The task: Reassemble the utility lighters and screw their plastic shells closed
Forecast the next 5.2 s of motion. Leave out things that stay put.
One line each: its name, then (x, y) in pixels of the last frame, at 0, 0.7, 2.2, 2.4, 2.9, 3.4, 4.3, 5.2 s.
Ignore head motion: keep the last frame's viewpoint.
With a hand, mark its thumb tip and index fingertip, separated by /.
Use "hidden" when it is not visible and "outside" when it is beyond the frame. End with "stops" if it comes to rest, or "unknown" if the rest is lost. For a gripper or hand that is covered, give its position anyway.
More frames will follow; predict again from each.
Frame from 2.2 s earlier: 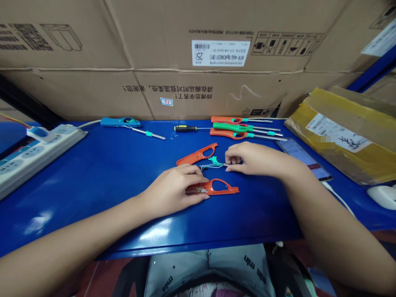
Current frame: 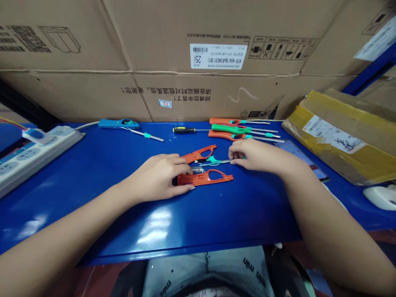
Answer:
green plastic trigger: (213, 160) (213, 160) (213, 152) (212, 153) (199, 165) (199, 166) (196, 154) (198, 162)
metal nozzle tube with wires and igniter: (230, 161) hidden (225, 162) (225, 162) (225, 162) (225, 162) (221, 150) (236, 170)
left hand: (191, 187)/(191, 178) (183, 155)/(184, 155) (195, 190)/(196, 180) (198, 188)/(198, 175) (194, 171)/(197, 166) (198, 169)/(197, 172) (190, 154)/(189, 159) (193, 162)/(193, 164)
right hand: (238, 161)/(235, 165) (218, 172)/(224, 175) (214, 154)/(214, 153) (212, 155)/(212, 154) (199, 173)/(197, 165) (205, 172)/(202, 163) (218, 152)/(219, 154) (229, 177)/(234, 175)

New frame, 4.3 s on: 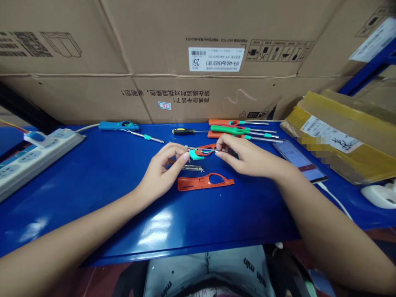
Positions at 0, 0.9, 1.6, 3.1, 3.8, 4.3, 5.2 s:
orange lighter shell half (housing): (204, 182) (204, 182) (204, 182) (203, 181) (201, 167) (199, 170) (198, 171)
green plastic trigger: (196, 155) (198, 163) (198, 162) stops
metal nozzle tube with wires and igniter: (220, 151) (235, 171) (226, 177) (232, 168) (233, 162) stops
left hand: (190, 155)/(189, 161) (193, 163)/(193, 165) (193, 165)/(192, 164) (198, 189)/(199, 177) (193, 178)/(197, 167) (194, 178)/(199, 170) (196, 179)/(197, 172)
right hand: (217, 153)/(219, 155) (229, 178)/(233, 175) (220, 185)/(220, 186) (230, 174)/(233, 171) (228, 166)/(231, 168) (226, 163)/(220, 161) (222, 165)/(221, 167)

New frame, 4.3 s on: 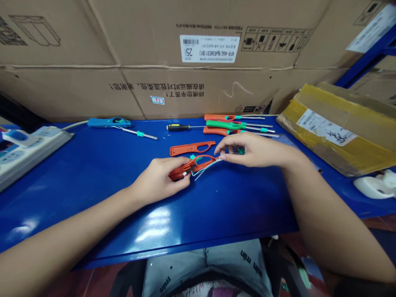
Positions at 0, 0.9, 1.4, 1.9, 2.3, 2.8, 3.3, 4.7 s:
orange lighter shell half (housing): (192, 167) (192, 167) (192, 168) (195, 175) (196, 174) (196, 172) (196, 174) (200, 183)
metal nozzle tube with wires and igniter: (227, 155) (226, 156) (224, 158) (223, 169) (224, 172) (225, 173) (222, 175) (226, 176)
left hand: (188, 175)/(194, 167) (191, 176)/(192, 169) (191, 177)/(194, 170) (193, 183)/(197, 173) (192, 181)/(197, 170) (194, 176)/(196, 169) (194, 177)/(195, 174) (201, 193)/(199, 186)
right hand: (222, 159)/(216, 157) (217, 161)/(217, 163) (220, 161)/(220, 166) (216, 175)/(219, 174) (219, 175)/(219, 171) (221, 167)/(214, 166) (218, 174)/(215, 175) (205, 171)/(206, 169)

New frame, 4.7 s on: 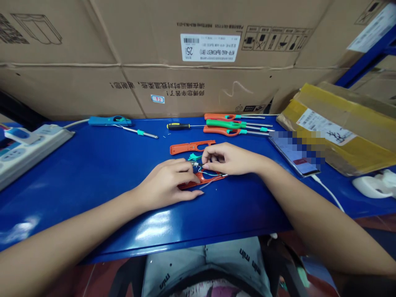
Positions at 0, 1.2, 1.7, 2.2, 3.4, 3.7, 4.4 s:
green plastic trigger: (194, 157) (194, 157) (194, 157) (194, 157) (194, 157) (194, 157) (185, 160)
left hand: (201, 191)/(199, 184) (196, 181)/(204, 180) (197, 186)/(211, 180) (197, 186)/(209, 183) (198, 181)/(198, 172) (196, 174)/(197, 174) (189, 163)/(192, 160)
right hand: (205, 169)/(206, 167) (203, 172)/(204, 170) (204, 171)/(205, 170) (204, 173)/(205, 171) (203, 173)/(207, 173) (202, 177)/(204, 175) (203, 177)/(207, 177)

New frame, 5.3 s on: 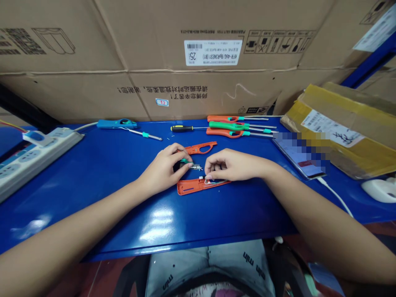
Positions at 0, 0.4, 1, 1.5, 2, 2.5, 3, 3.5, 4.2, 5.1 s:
green plastic trigger: (185, 162) (183, 161) (198, 171) (203, 175) (209, 170) (215, 165) (219, 175) (211, 172) (212, 174) (215, 175)
left hand: (191, 164)/(192, 163) (191, 164)/(190, 164) (197, 175)/(203, 170) (210, 180)/(209, 169) (205, 175)/(207, 166) (204, 179)/(208, 176) (204, 178)/(210, 172) (203, 176)/(209, 172) (204, 176)/(209, 173) (209, 195)/(209, 175)
right hand: (206, 180)/(209, 180) (205, 180)/(209, 179) (205, 170)/(207, 176) (205, 181)/(207, 178) (208, 171)/(212, 170) (214, 166)/(209, 160) (217, 180)/(216, 176) (214, 177)/(209, 169) stops

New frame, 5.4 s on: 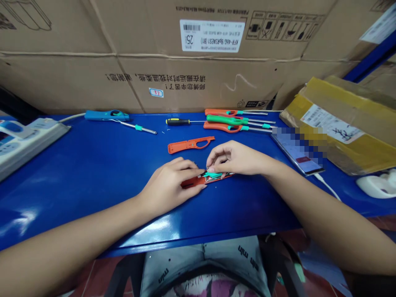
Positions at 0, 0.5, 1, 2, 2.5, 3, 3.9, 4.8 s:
green plastic trigger: (213, 175) (210, 173) (214, 173) (210, 171) (219, 171) (222, 165) hidden hidden
right hand: (209, 175)/(208, 169) (214, 178)/(217, 177) (220, 174)/(220, 176) (209, 171)/(211, 168) (221, 174)/(221, 170) (227, 163)/(219, 162) (216, 171)/(216, 172) (213, 174)/(215, 176)

